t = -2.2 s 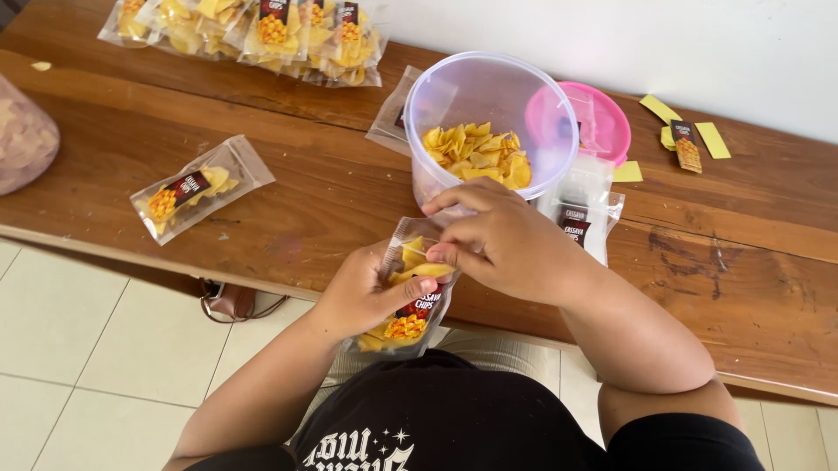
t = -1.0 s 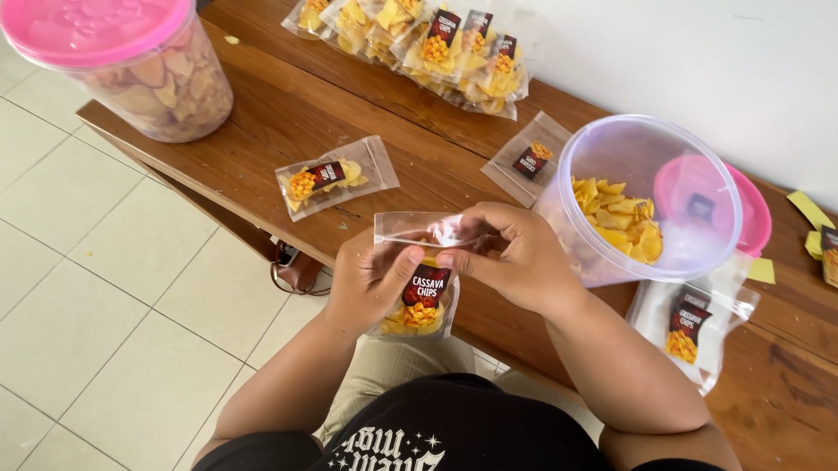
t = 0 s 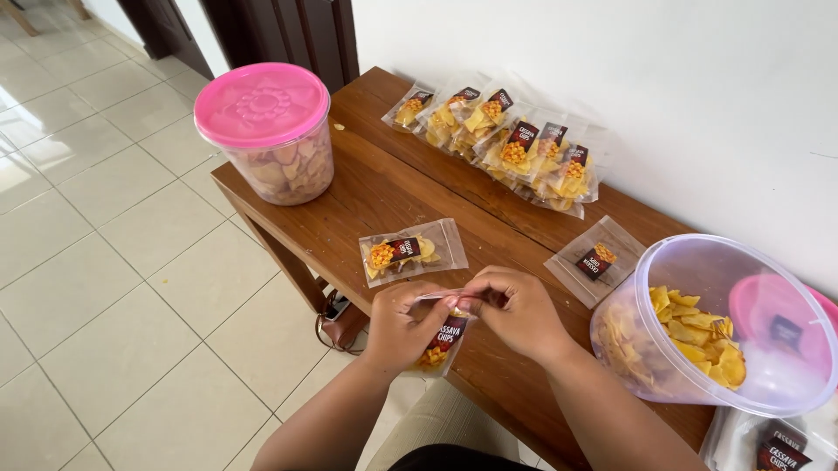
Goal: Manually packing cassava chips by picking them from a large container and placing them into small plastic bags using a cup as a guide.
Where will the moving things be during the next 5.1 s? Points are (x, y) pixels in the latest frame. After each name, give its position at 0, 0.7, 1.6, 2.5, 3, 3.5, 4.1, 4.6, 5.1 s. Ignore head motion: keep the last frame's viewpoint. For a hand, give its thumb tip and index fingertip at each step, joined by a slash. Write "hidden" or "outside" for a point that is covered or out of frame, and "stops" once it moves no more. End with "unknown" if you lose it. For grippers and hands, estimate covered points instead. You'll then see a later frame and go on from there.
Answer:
filled clear bag of cassava chips: (439, 334) (446, 327) (433, 255) (507, 105) stops
filled clear bag of cassava chips: (411, 251) (411, 251) (411, 251) (411, 251) (411, 251) (454, 284) (598, 390) (548, 249) (543, 139)
left hand: (455, 299)/(454, 296) (449, 282)/(451, 286) (397, 208)/(415, 203) (488, 173)/(476, 136) (467, 214)/(457, 182) (458, 321)/(468, 254) (589, 407)/(592, 379) (541, 231)/(527, 230) (508, 175)/(504, 154)
right hand: (459, 305)/(460, 303) (476, 296)/(481, 281) (430, 291)/(447, 268) (497, 110)/(519, 113) (486, 155)/(512, 144) (478, 301)/(485, 309) (658, 396)/(654, 380) (526, 276)/(558, 259) (547, 142)/(580, 140)

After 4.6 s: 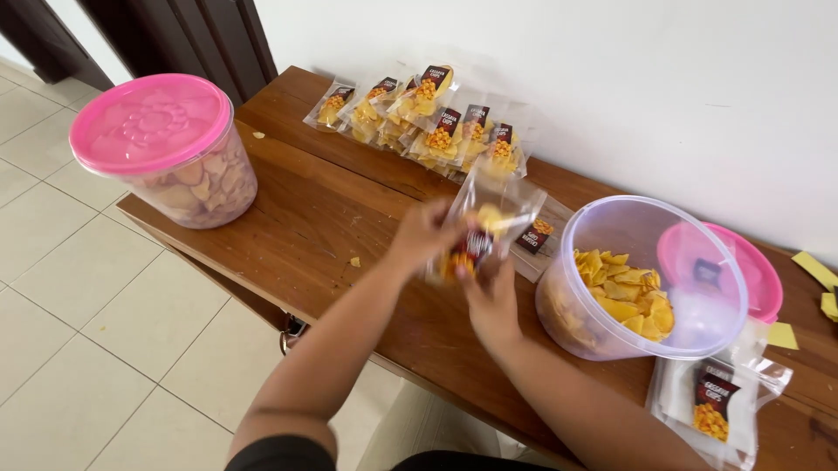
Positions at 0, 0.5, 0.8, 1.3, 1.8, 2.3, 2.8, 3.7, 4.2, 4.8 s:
filled clear bag of cassava chips: (482, 233) (470, 122) (470, 112) (481, 133) (517, 145) (502, 141) stops
left hand: (471, 216)/(460, 217) (439, 163)/(433, 143) (433, 159)/(427, 133) (431, 158)/(427, 142) (447, 169)/(443, 144) (436, 155)/(436, 132) (424, 155)/(425, 152) (427, 151)/(406, 111) (433, 157)/(413, 129) (687, 433)/(691, 418)
right hand: (462, 263)/(495, 241) (473, 126)/(505, 120) (474, 115)/(492, 126) (463, 129)/(492, 124) (500, 141)/(532, 136) (499, 135)/(519, 127) (503, 126)/(526, 124) (436, 184)/(449, 158) (423, 244)/(439, 233) (829, 359)/(833, 383)

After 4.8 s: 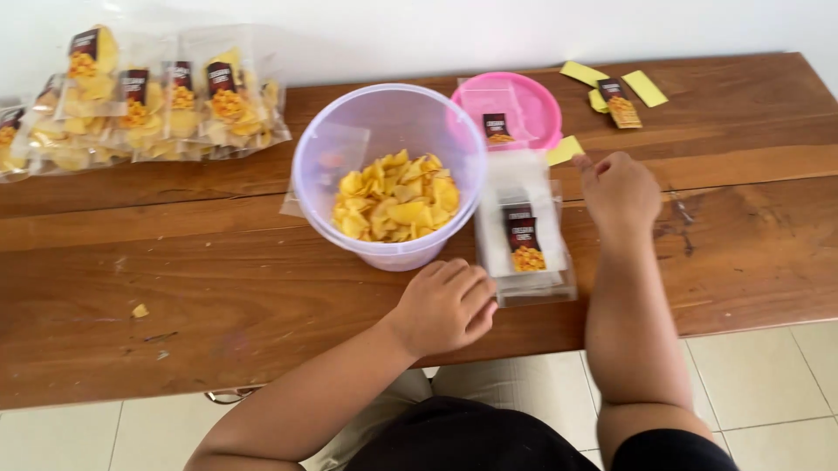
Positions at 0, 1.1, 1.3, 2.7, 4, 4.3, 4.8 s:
empty clear zip bag with cassava chips label: (525, 245) (313, 190) (317, 167) (341, 168) (349, 126) (349, 132) (344, 167)
left hand: (490, 302)/(489, 286) (359, 278)/(362, 214) (372, 241)/(374, 212) (386, 200)/(379, 196) (381, 193)/(384, 197) (381, 183)/(381, 165) (386, 184)/(390, 198)
right hand: (575, 162)/(590, 177) (426, 232)/(424, 240) (381, 245)/(389, 226) (398, 193)/(408, 197) (409, 187)/(417, 187) (398, 188)/(411, 188) (411, 178)/(426, 204)

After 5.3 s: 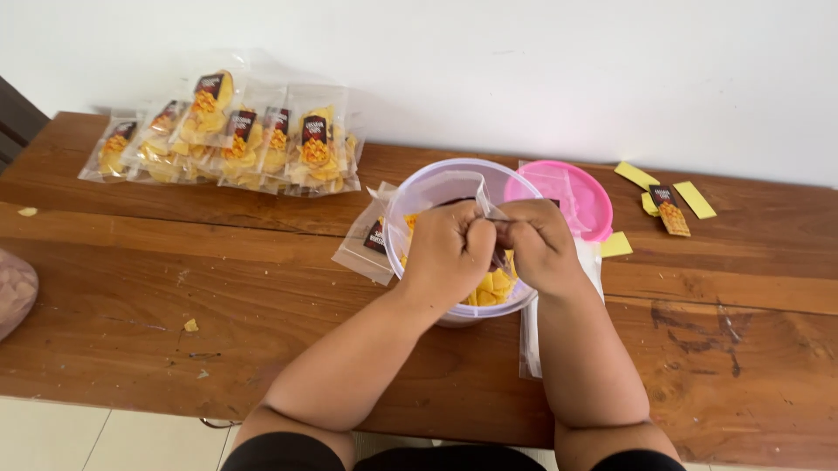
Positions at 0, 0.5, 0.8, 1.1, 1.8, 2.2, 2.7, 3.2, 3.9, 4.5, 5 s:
empty clear zip bag with cassava chips label: (443, 207) (453, 186) (454, 197) (446, 216) (452, 186) (449, 206) (458, 211) (463, 202) (362, 214) (347, 221) (413, 206)
left hand: (485, 229)/(476, 254) (484, 252)/(480, 245) (479, 254)/(475, 245) (481, 254)/(476, 265) (482, 253)/(478, 247) (474, 244)/(464, 255) (490, 250)/(470, 266) (498, 342)/(520, 206) (377, 288)/(411, 155) (360, 312)/(427, 169) (442, 279)/(485, 188)
right hand: (502, 234)/(513, 259) (502, 253)/(505, 243) (496, 259)/(502, 262) (498, 260)/(501, 272) (495, 246)/(504, 243) (488, 251)/(496, 261) (514, 249)/(529, 272) (538, 246)/(544, 274) (475, 251)/(460, 231) (484, 339)/(418, 287) (464, 247)/(461, 244)

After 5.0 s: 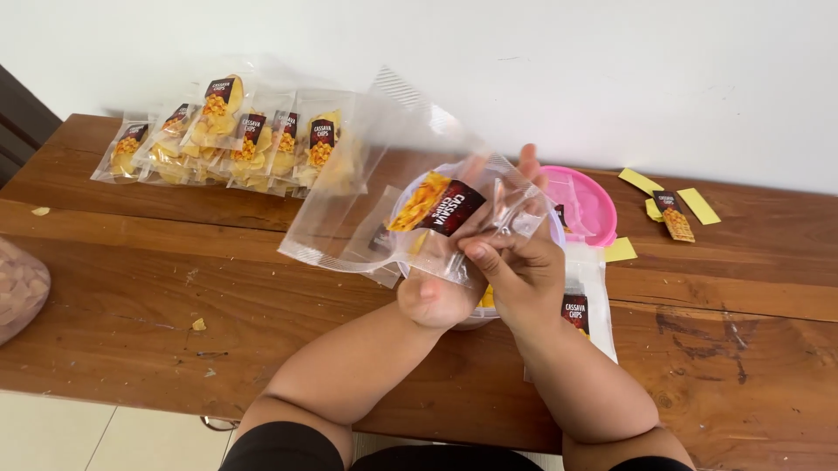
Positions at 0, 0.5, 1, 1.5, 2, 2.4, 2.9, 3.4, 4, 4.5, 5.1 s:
empty clear zip bag with cassava chips label: (422, 203) (430, 297) (376, 221) (420, 213) (388, 181) (419, 204) (432, 217) (470, 189) (474, 199) (469, 184) (476, 195)
left hand: (451, 274)/(492, 186) (485, 269)/(535, 223) (396, 242)/(457, 183) (415, 222)/(469, 160) (403, 219)/(449, 154) (441, 237)/(464, 199) (458, 245)/(486, 176) (423, 208)/(453, 149) (443, 226)/(467, 175) (416, 197)/(447, 151) (425, 205)/(447, 169)
right hand: (471, 245)/(467, 241) (495, 275)/(473, 277) (466, 302)/(426, 273) (460, 272)/(457, 265) (477, 297)/(442, 261) (594, 262)/(500, 207) (639, 247)/(526, 205) (533, 218)/(545, 202) (537, 213)/(532, 189) (588, 245)/(533, 188) (643, 274)/(537, 211)

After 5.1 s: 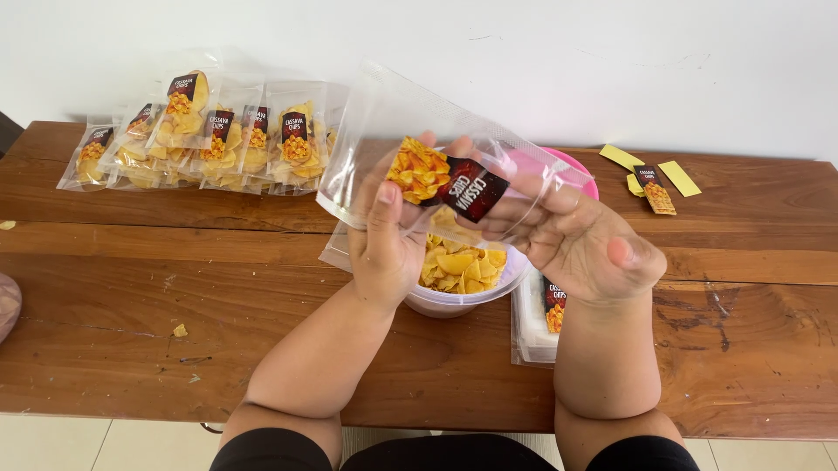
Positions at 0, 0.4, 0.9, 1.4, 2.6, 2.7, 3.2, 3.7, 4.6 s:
empty clear zip bag with cassava chips label: (445, 177) (433, 171) (401, 193) (400, 180) (405, 175) (402, 182) (400, 173) (465, 372) (464, 356)
left hand: (393, 191)/(415, 151) (378, 173)/(398, 114) (350, 227)/(348, 88) (329, 150)/(320, 76) (241, 175)/(355, 75) (272, 168)/(352, 89) (282, 144)/(294, 111) outside/(485, 296) (464, 414)/(507, 351)
right hand: (615, 246)/(510, 190) (642, 247)/(499, 182) (649, 218)/(461, 185) (623, 233)/(471, 179) (633, 237)/(466, 176) (632, 236)/(471, 183) (599, 266)/(465, 202) outside/(474, 387) (453, 295)/(467, 242)

